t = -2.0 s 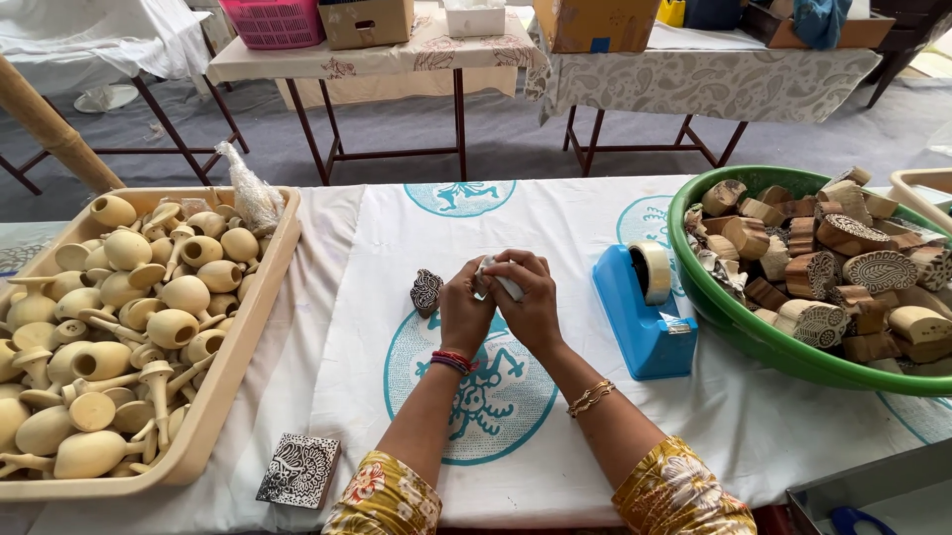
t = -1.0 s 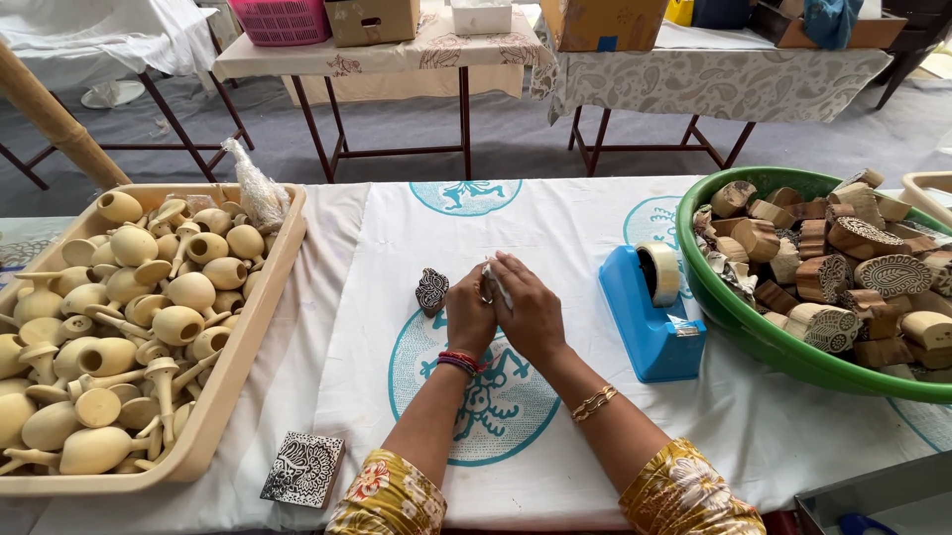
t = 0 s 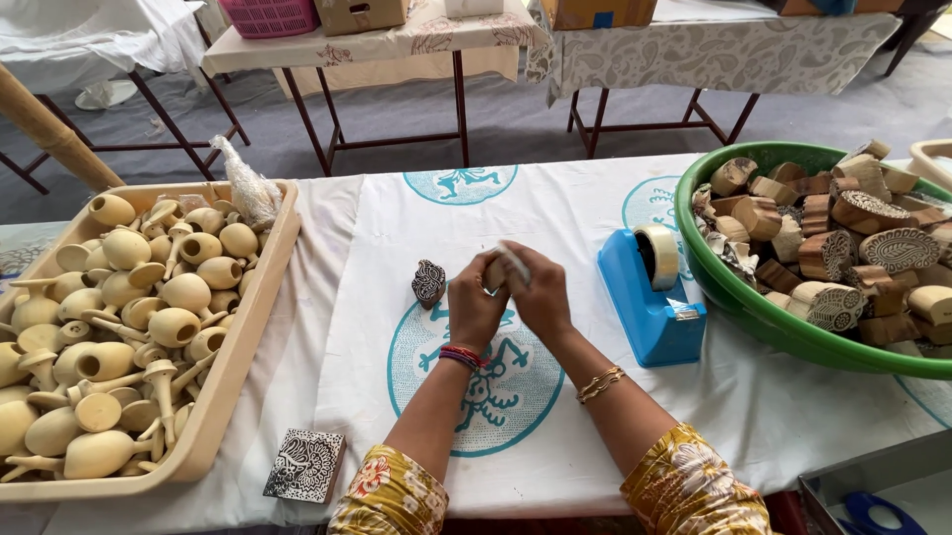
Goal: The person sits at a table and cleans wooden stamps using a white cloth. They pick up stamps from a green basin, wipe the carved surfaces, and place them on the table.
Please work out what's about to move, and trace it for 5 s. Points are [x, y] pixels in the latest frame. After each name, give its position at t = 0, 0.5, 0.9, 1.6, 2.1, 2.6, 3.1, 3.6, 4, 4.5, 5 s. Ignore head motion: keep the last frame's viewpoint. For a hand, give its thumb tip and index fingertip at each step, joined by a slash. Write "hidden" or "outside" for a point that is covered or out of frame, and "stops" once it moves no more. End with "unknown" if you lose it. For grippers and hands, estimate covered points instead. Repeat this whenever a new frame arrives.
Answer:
white wiping cloth: [515, 266] [520, 288] [514, 265] [513, 262] [516, 266] [507, 263] [511, 268] [514, 268] [518, 285] stops
left hand: [513, 274]/[501, 251] [511, 275]/[501, 246] [506, 274]/[496, 247] [509, 273]/[487, 233] [505, 284]/[479, 225] [504, 275]/[498, 257] [506, 280]/[503, 257] [508, 284]/[505, 259] [507, 287]/[502, 249] [504, 285]/[498, 254] [507, 281]/[499, 262]
right hand: [503, 260]/[504, 240] [522, 245]/[503, 248] [503, 254]/[501, 242] [495, 264]/[500, 247] [491, 269]/[504, 261] [491, 263]/[497, 245] [499, 258]/[500, 252] [501, 256]/[498, 251] [514, 245]/[498, 247] [507, 250]/[491, 249] [497, 263]/[491, 248]

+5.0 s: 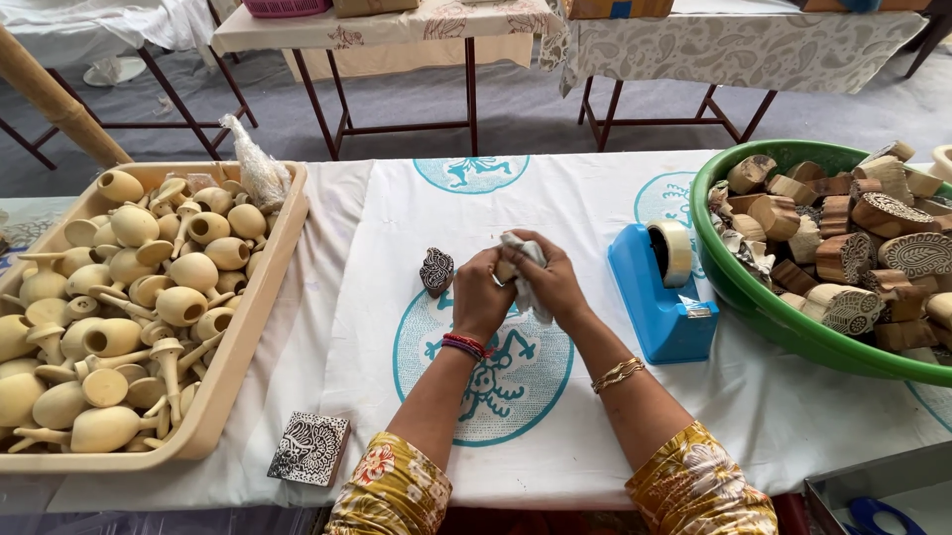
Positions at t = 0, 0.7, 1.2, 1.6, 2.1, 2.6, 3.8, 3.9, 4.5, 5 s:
white wiping cloth: [525, 270] [530, 278] [532, 275] [529, 281] [536, 267] [532, 282] [524, 279] [525, 278] [522, 289] [512, 286]
left hand: [518, 271]/[510, 251] [515, 267]/[512, 242] [520, 266]/[512, 240] [515, 264]/[509, 241] [524, 272]/[519, 242] [517, 271]/[510, 244] [511, 272]/[502, 250] [511, 269]/[501, 245] [518, 259]/[518, 225] unknown
right hand: [508, 251]/[503, 236] [522, 241]/[512, 252] [527, 236]/[510, 256] [526, 239]/[508, 258] [531, 231]/[516, 240] [522, 253]/[501, 239] [510, 253]/[508, 250] [520, 242]/[513, 264] [512, 254]/[506, 242] [503, 254]/[499, 250]

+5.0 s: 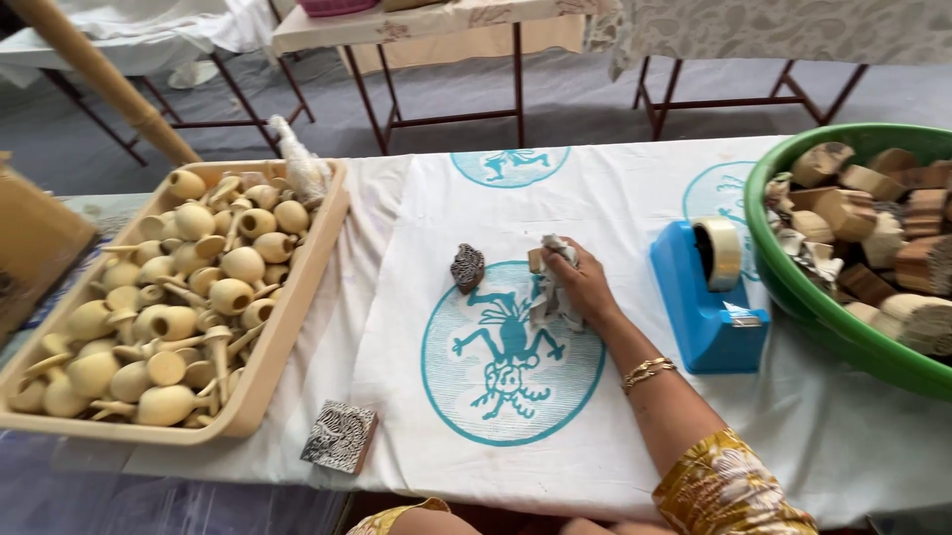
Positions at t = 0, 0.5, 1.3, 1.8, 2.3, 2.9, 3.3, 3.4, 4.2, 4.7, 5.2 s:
light wooden oval stamp: [537, 260] [534, 258] [546, 256] [541, 263] [544, 259] [524, 263] [534, 259] [532, 258] [535, 256] [537, 254] [511, 247]
white wiping cloth: [553, 285] [550, 286] [567, 279] [563, 272] [566, 264] [528, 253] [551, 251] [543, 236] [530, 249] [557, 272] [538, 251]
right hand: [546, 252]/[542, 248] [544, 247]/[539, 250] [566, 236]/[548, 244] [553, 247]/[546, 247] [560, 239]/[555, 224] [535, 257]/[533, 231] [553, 235]/[542, 232] [550, 235]/[543, 228] [529, 257]/[533, 226] [565, 233]/[547, 261] [527, 256]/[526, 245]

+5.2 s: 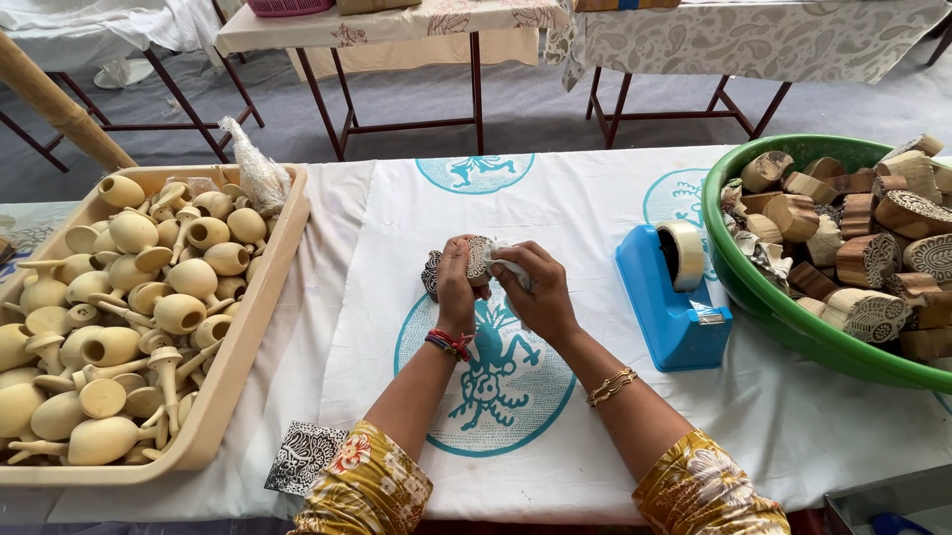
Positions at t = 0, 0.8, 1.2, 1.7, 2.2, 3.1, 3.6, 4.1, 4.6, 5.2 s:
light wooden oval stamp: [478, 259] [479, 259] [480, 261] [459, 257] [498, 272] [477, 264] [488, 287] [488, 280] [485, 279] [484, 268]
white wiping cloth: [506, 263] [514, 273] [514, 266] [507, 278] [516, 264] [492, 290] [499, 276] [516, 271] [514, 271] [496, 295]
left hand: [458, 242]/[478, 239] [459, 245]/[480, 241] [463, 245]/[481, 241] [460, 243]/[466, 231] [479, 251]/[499, 234] [437, 243]/[478, 241] [451, 247]/[493, 255] [448, 248]/[490, 254] [444, 248]/[490, 254] [438, 244]/[489, 251]
right hand: [495, 268]/[494, 257] [497, 264]/[497, 255] [498, 264]/[499, 258] [488, 276]/[493, 269] [506, 261]/[506, 250] [476, 300]/[471, 286] [490, 279]/[486, 260] [497, 274]/[494, 259] [494, 281]/[490, 267] [476, 302]/[473, 288]

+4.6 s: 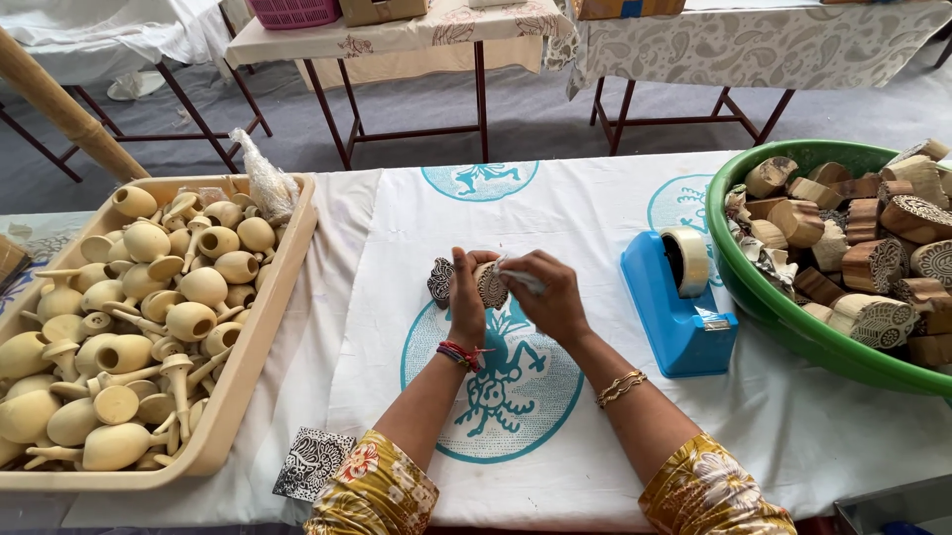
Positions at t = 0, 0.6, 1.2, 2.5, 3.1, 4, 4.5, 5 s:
white wiping cloth: [519, 276] [502, 300] [519, 275] [526, 275] [526, 282] [532, 295] [540, 304] [538, 291]
dark leaf-shaped carved stamp: [440, 282] [440, 282] [440, 282] [440, 282] [440, 282] [440, 282] [453, 281] [474, 285]
left hand: [450, 253]/[495, 259] [443, 250]/[494, 256] [437, 247]/[484, 250] [457, 254]/[501, 258] [466, 251]/[485, 240] [478, 255]/[493, 253] [443, 246]/[434, 257] [465, 242]/[447, 242]
right hand: [499, 286]/[496, 272] [482, 307]/[479, 293] [502, 274]/[504, 262] [508, 276]/[508, 265] [505, 289]/[505, 278] [504, 297]/[510, 244] [513, 311]/[511, 261] [514, 297]/[515, 256]

